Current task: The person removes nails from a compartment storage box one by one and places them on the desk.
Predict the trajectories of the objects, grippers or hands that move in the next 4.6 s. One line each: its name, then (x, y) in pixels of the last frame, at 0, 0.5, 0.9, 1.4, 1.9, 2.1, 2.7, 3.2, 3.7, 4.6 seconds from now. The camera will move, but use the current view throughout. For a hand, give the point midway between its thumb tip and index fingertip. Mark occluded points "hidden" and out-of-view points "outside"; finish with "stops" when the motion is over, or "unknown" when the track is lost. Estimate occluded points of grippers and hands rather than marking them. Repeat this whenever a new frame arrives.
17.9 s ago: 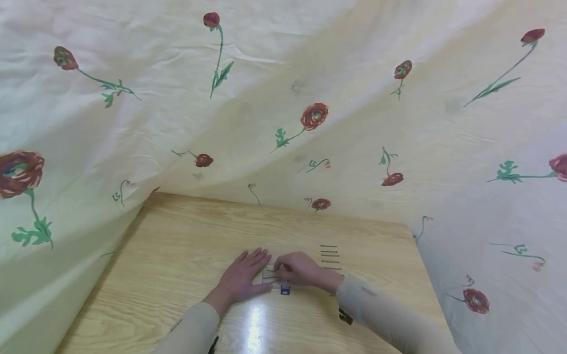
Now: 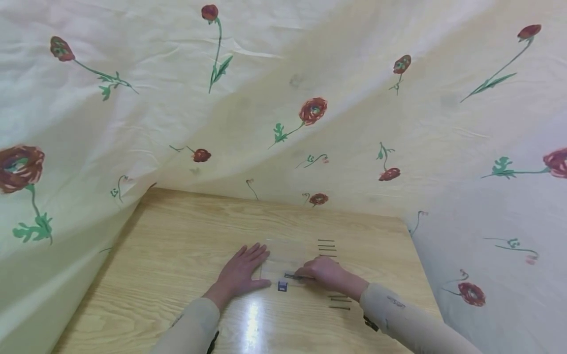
dark metal nail: hidden hidden hidden hidden (294, 277) (294, 277) (295, 276) (309, 264) (335, 285) (337, 311)
right hand: (308, 280) (305, 279) (301, 278) (300, 278) (302, 279) (303, 279) (303, 278) (322, 267) (347, 289) (350, 313)

